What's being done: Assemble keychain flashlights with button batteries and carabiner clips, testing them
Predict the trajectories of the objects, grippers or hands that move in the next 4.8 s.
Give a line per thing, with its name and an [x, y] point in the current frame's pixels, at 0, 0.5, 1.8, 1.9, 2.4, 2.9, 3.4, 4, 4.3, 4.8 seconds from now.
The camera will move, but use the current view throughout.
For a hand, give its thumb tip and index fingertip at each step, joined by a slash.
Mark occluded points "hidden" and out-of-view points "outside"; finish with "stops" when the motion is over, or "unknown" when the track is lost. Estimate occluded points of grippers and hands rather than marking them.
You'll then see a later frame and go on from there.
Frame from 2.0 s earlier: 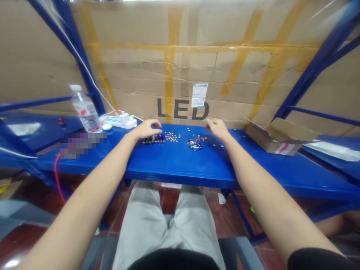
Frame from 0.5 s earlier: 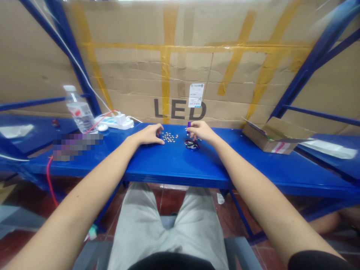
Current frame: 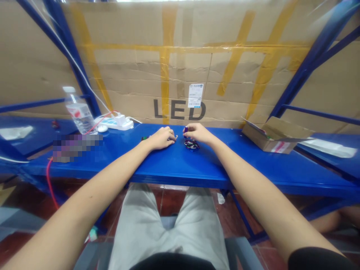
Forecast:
purple keychain flashlight: [186, 131] [182, 137] [182, 132] [182, 132] [183, 131] [181, 139] [181, 139] [182, 138] [182, 136] [183, 134]
silver button battery: hidden hidden hidden hidden hidden hidden [179, 143] [179, 139] [179, 137] [179, 134]
left hand: [174, 142]/[176, 143] [173, 145]/[174, 146] [180, 133]/[179, 134] [179, 133]/[178, 133] [178, 135]/[181, 133] [176, 144]/[177, 143] [177, 144]/[179, 145] [178, 138]/[180, 140] [179, 136]/[181, 137] [179, 133]/[179, 136]
right hand: [184, 135]/[184, 133] [182, 141]/[179, 139] [182, 134]/[178, 133] [183, 134]/[179, 133] [183, 134]/[179, 132] [184, 139]/[178, 142] [184, 140]/[178, 143] [185, 140]/[178, 140] [184, 138]/[178, 138] [183, 135]/[178, 135]

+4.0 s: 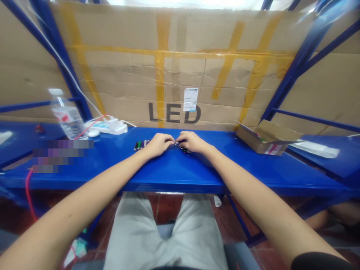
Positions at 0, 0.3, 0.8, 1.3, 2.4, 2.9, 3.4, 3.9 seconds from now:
left hand: [174, 142]/[176, 144] [175, 140]/[177, 141] [175, 137]/[175, 140] [175, 138]/[176, 139] [169, 142]/[171, 144] [169, 145]/[169, 145] [169, 147]/[169, 150] [177, 140]/[177, 140]

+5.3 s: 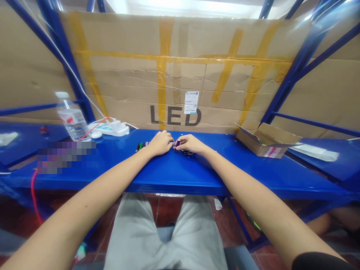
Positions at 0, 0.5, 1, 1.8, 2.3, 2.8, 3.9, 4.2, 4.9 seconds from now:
purple keychain flashlight: [178, 143] [179, 144] [180, 142] [180, 143] [179, 144] [179, 142] [170, 135] [166, 132] [166, 131]
left hand: [173, 142]/[173, 145] [174, 145]/[173, 146] [173, 147]/[173, 149] [170, 145]/[171, 149] [169, 147]/[171, 150] [176, 142]/[178, 142] [173, 140]/[174, 134] [168, 136]/[169, 133] [169, 133]/[171, 129]
right hand: [176, 150]/[176, 146] [178, 149]/[175, 146] [179, 148]/[177, 146] [180, 148]/[178, 146] [180, 149]/[176, 147] [179, 147]/[176, 146] [181, 140]/[178, 131] [195, 138]/[192, 136] [186, 141]/[183, 142]

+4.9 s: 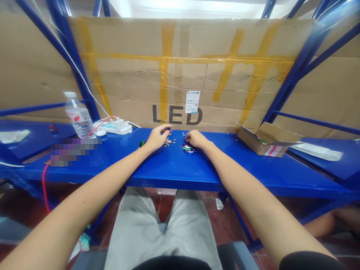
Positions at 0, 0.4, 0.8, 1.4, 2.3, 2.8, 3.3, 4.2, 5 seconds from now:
purple keychain flashlight: [167, 130] [172, 132] [174, 135] [178, 140] [176, 135] [176, 137] [175, 135] [169, 133] [170, 137]
small flashlight end cap: hidden [177, 132] [178, 134] [181, 140] [178, 136] [178, 137] [178, 136] [172, 132] [173, 137]
small carabiner clip: hidden hidden hidden hidden hidden hidden hidden [184, 140] [177, 137]
left hand: [170, 132]/[173, 127] [173, 134]/[175, 133] [175, 137]/[175, 138] [176, 140]/[178, 144] [176, 137]/[177, 139] [175, 138]/[175, 139] [174, 137]/[174, 138] [171, 135]/[171, 135] [174, 138]/[173, 140]
right hand: [187, 140]/[184, 141] [179, 131]/[178, 131] [179, 134]/[177, 136] [182, 145]/[183, 142] [180, 138]/[181, 139] [179, 137]/[180, 139] [176, 136]/[178, 137] [185, 140]/[184, 143] [176, 139]/[177, 138]

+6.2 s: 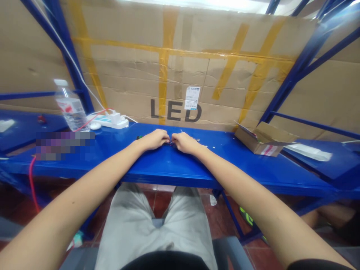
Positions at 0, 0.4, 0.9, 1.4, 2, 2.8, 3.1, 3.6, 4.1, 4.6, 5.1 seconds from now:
purple keychain flashlight: [170, 140] [171, 131] [171, 132] [170, 137] [172, 134] stops
small carabiner clip: [173, 140] [179, 130] hidden hidden hidden hidden hidden hidden hidden hidden hidden
left hand: [169, 140]/[170, 144] [167, 133]/[170, 130] [168, 120]/[171, 125] [158, 114]/[175, 125] [155, 112]/[171, 119] [156, 112]/[172, 119] stops
right hand: [175, 141]/[172, 144] [180, 131]/[178, 133] [173, 135]/[175, 137] [173, 138]/[169, 140] [174, 136]/[168, 135] stops

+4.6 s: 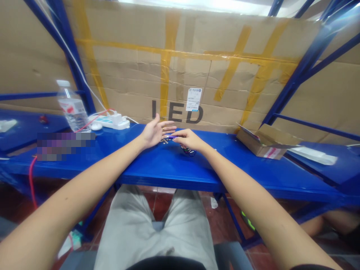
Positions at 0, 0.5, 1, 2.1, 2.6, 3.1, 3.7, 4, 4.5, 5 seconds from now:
purple keychain flashlight: [172, 137] [173, 136] [174, 136] [175, 132] [174, 130] [174, 131] [168, 130] [168, 130] [168, 130] hidden
blue keychain flashlight: hidden hidden hidden hidden hidden [155, 140] [155, 140] [154, 138] [172, 126] [185, 128]
left hand: [159, 113]/[176, 121] [159, 113]/[176, 123] [160, 112]/[176, 123] [174, 132]/[173, 130] [170, 131]/[169, 131] [169, 130]/[168, 131] [160, 130]/[159, 130] [156, 145]/[158, 137] [173, 134]/[175, 123] [172, 131]/[174, 129]
right hand: [174, 140]/[167, 137] [174, 139]/[168, 137] [174, 138]/[168, 136] [177, 136]/[175, 134] [182, 132]/[179, 128] [186, 131]/[182, 131] [189, 130]/[186, 131] [187, 131]/[184, 132] [181, 129]/[179, 131] [183, 134]/[180, 132]

